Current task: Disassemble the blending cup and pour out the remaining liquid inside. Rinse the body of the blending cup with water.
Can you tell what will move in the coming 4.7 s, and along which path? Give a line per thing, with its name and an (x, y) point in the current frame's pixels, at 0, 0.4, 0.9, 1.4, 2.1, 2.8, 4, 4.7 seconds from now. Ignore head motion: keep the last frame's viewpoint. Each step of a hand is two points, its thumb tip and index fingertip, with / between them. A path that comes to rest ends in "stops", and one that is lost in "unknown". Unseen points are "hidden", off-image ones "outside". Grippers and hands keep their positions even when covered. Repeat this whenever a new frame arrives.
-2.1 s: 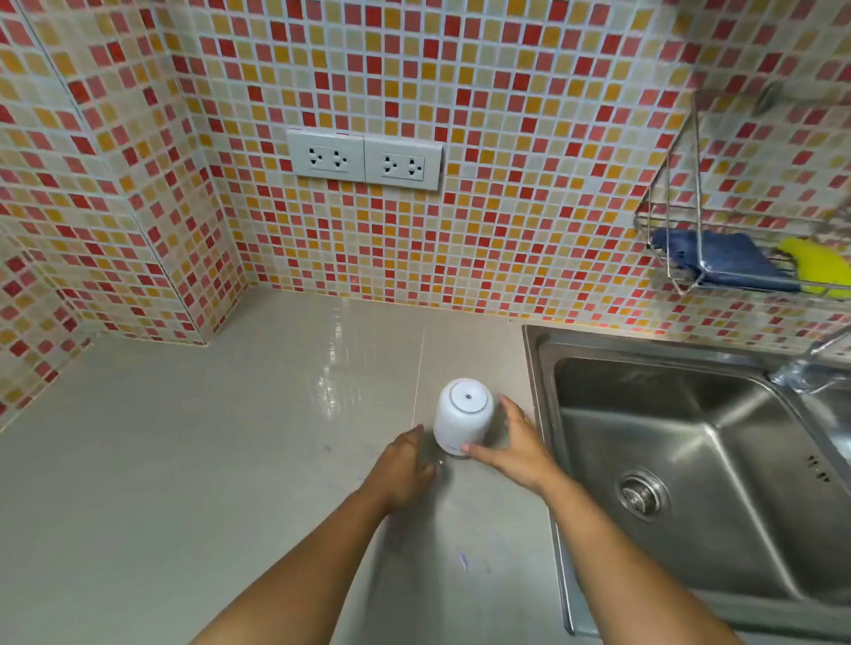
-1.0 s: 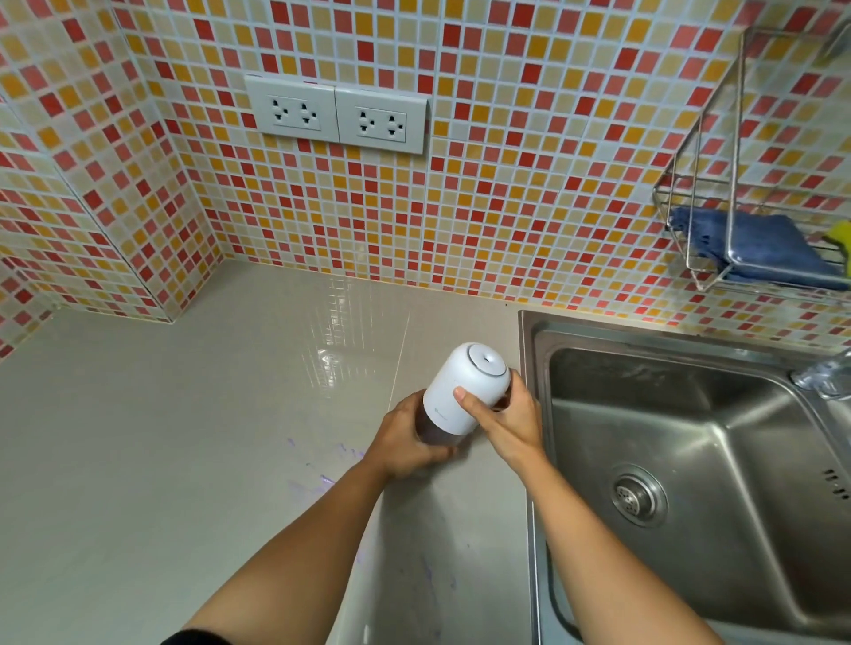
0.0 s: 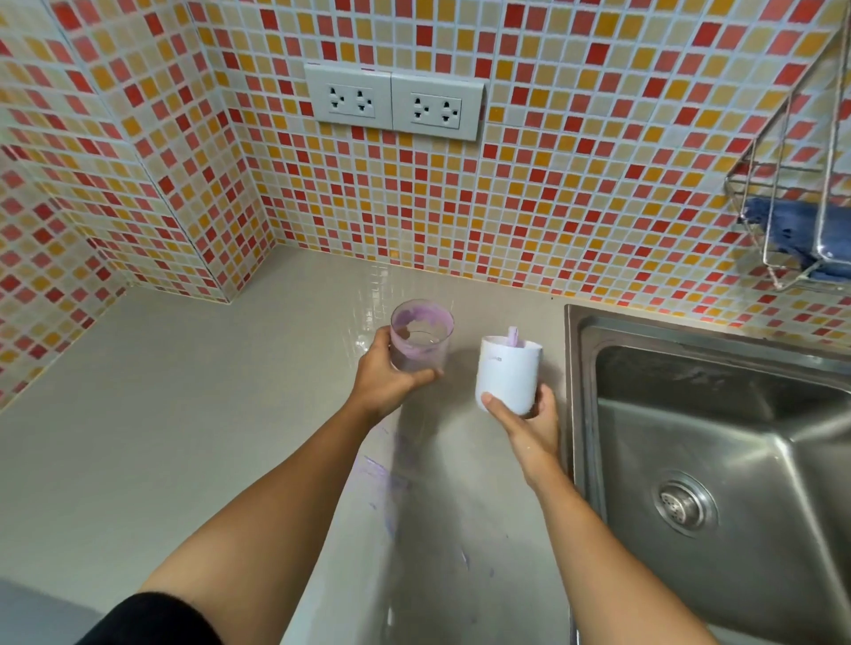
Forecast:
white blending cup motor lid: (508, 375) (474, 402) (459, 408) stops
clear blending cup body: (420, 336) (380, 345) (524, 347) (747, 484) (713, 480) (720, 435) (847, 419) (842, 430)
purple-stained stirring rod: (513, 338) (478, 393) (465, 393) (453, 392) stops
left hand: (425, 376)/(393, 332) (402, 382)/(368, 333) (549, 408)/(514, 318) (777, 550)/(745, 468) (692, 500)/(701, 444) (717, 472)/(701, 418) outside/(826, 404) outside/(820, 409)
right hand: (468, 406)/(505, 384) (432, 439)/(477, 402) (539, 485)/(580, 451) (812, 560)/(836, 529) outside outside outside outside

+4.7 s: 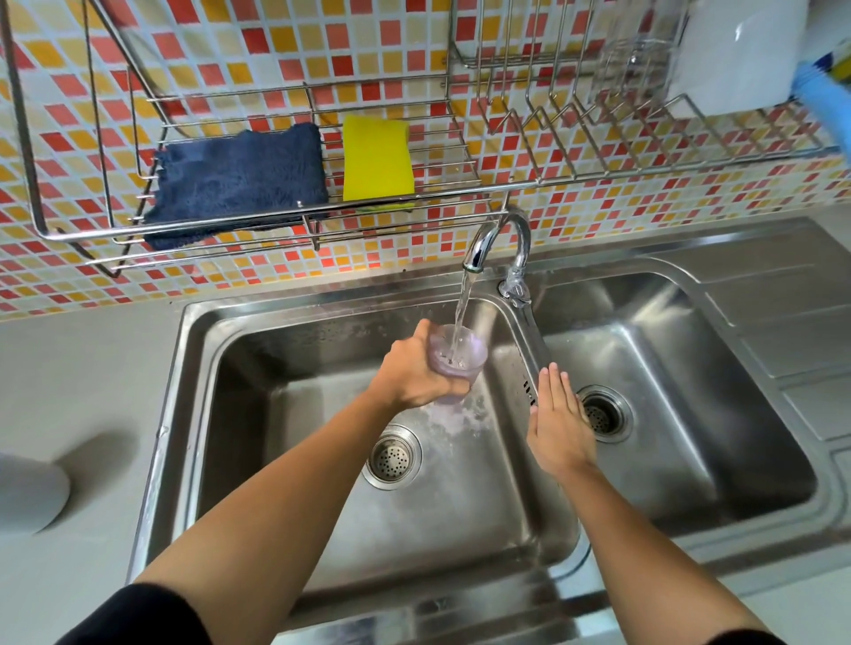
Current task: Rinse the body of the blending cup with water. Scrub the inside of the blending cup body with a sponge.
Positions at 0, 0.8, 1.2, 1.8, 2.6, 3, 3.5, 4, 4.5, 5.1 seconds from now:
clear blending cup body: (455, 359) (449, 348) (448, 346) (452, 342) (403, 388) (408, 374) (366, 358) (275, 369) (275, 396) (298, 408)
yellow sponge: (378, 161) (378, 161) (378, 161) (378, 161) (378, 161) (378, 161) (378, 161) (358, 102) (320, 408) (337, 414)
left hand: (473, 388)/(444, 339) (464, 379)/(437, 327) (462, 378)/(437, 325) (463, 373)/(441, 318) (396, 407)/(415, 350) (399, 394)/(430, 346) (382, 384)/(355, 318) (300, 401)/(267, 320) (304, 449)/(282, 345) (321, 467)/(293, 351)
right hand: (541, 406)/(550, 380) (539, 404)/(547, 375) (537, 325)/(544, 298) (539, 292)/(548, 274) (540, 416)/(540, 386) (531, 391)/(545, 359) (420, 83)/(449, 49) (340, 120)/(388, 55) (343, 445)/(293, 384) (398, 426)/(354, 438)

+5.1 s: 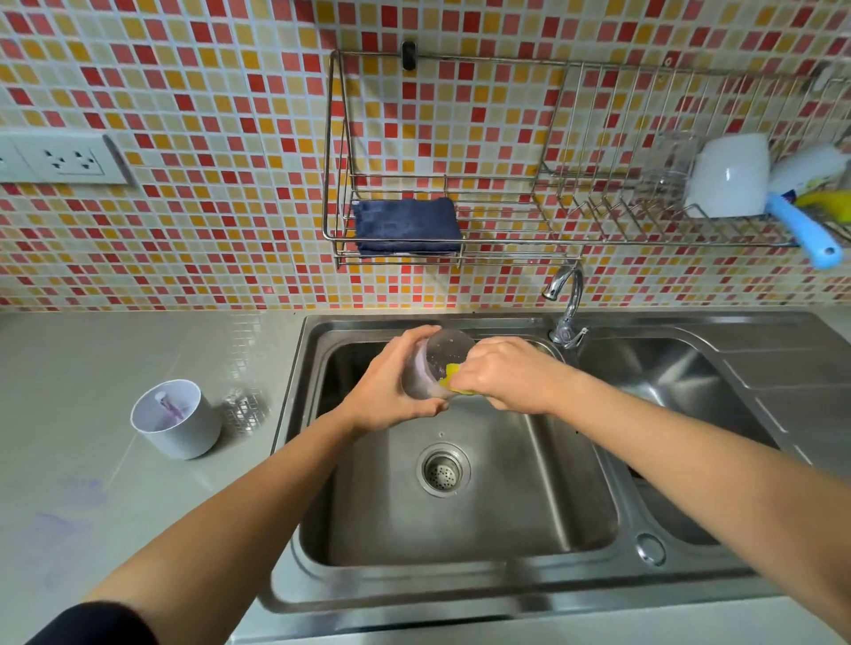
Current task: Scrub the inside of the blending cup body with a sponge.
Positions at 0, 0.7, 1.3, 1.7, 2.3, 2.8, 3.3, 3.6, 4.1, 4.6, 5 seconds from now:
clear blending cup body: (436, 364) (438, 364) (437, 379) (442, 379) (447, 379) (452, 376) (451, 371) (449, 372) (451, 385) (448, 365) (445, 368)
yellow sponge: (456, 376) (452, 385) (456, 389) (458, 396) (464, 388) (456, 393) (459, 386) (459, 387) (465, 381) (457, 387) (464, 379)
left hand: (444, 409)/(439, 326) (435, 406)/(426, 332) (436, 422)/(440, 333) (441, 414)/(427, 343) (446, 417)/(442, 331) (455, 414)/(434, 344) (458, 415)/(438, 341) (457, 412)/(433, 341) (448, 418)/(443, 342) (448, 405)/(423, 338) (453, 411)/(436, 336)
right hand: (497, 391)/(469, 392) (463, 406)/(461, 399) (486, 401)/(488, 417) (503, 419)/(455, 409) (492, 389)/(496, 409) (483, 429)/(470, 415) (490, 411)/(470, 414) (509, 414)/(478, 414) (482, 382)/(489, 395) (477, 416)/(470, 405) (497, 388)/(475, 399)

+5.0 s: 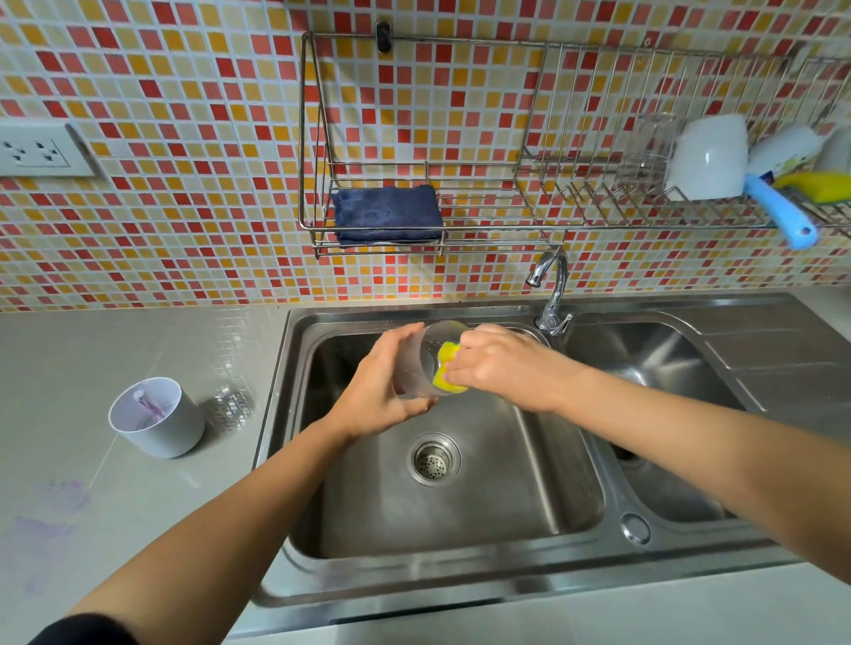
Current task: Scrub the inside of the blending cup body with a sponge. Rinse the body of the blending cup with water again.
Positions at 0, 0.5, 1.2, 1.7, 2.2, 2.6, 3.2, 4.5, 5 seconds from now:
clear blending cup body: (429, 358) (439, 354) (436, 370) (428, 338) (430, 322) (449, 330) (485, 338) (514, 347) (508, 352)
yellow sponge: (448, 368) (444, 371) (449, 391) (506, 198) (462, 190) (470, 209) stops
left hand: (438, 401)/(419, 326) (444, 398)/(420, 327) (440, 414)/(417, 343) (444, 379)/(406, 318) (444, 362)/(406, 299) (472, 374)/(437, 305) (505, 367)/(472, 325) (537, 351)/(506, 338) (523, 373)/(496, 338)
right hand: (481, 376)/(460, 388) (474, 392)/(465, 395) (465, 421)/(452, 413) (491, 210)/(504, 156) (450, 208)/(470, 175) (550, 172)/(552, 164) (565, 330)/(570, 325) (566, 401)/(575, 388) (566, 402)/(578, 378)

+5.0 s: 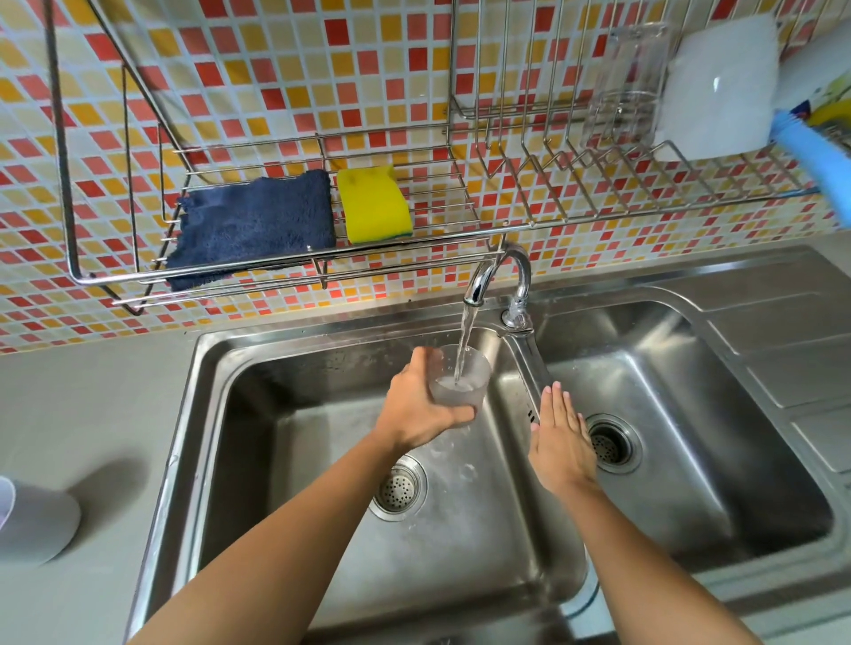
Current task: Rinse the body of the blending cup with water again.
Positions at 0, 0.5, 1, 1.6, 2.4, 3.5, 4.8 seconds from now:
clear blending cup body: (456, 382) (451, 385) (450, 383) (443, 383) (443, 397) (389, 394) outside
left hand: (474, 412)/(442, 362) (469, 413)/(434, 368) (469, 417)/(435, 371) (461, 420)/(432, 371) (461, 434)/(435, 379) (393, 435)/(394, 369) outside
right hand: (540, 420)/(554, 388) (541, 422)/(553, 391) (541, 424)/(554, 391) (537, 360)/(535, 331) (518, 380)/(540, 362) (521, 421)/(538, 387) (88, 547)/(156, 476)

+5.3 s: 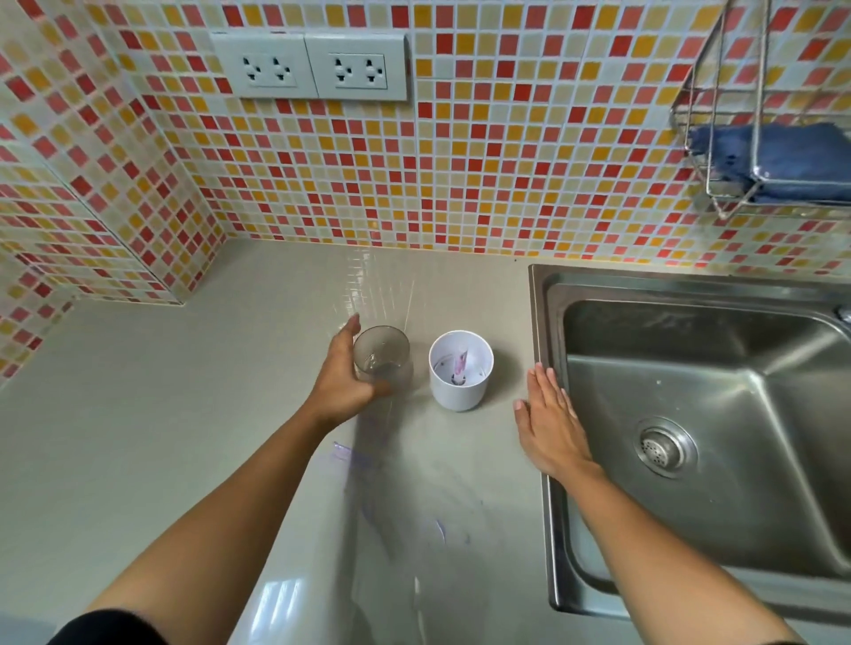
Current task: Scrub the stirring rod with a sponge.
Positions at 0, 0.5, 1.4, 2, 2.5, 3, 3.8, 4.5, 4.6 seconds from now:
purple-stained stirring rod: (460, 366) (460, 366) (458, 365) (459, 361) (468, 320) (784, 332) outside outside outside
left hand: (399, 382)/(358, 318) (455, 351)/(465, 340) (463, 348)/(456, 342) (459, 346)/(451, 343) (465, 284)/(452, 291) (768, 294)/(741, 307) (811, 316)/(822, 351) outside outside
right hand: (519, 399)/(533, 367) (457, 392)/(476, 332) (457, 386)/(472, 339) (456, 387)/(471, 342) (512, 362)/(543, 314) outside outside outside outside

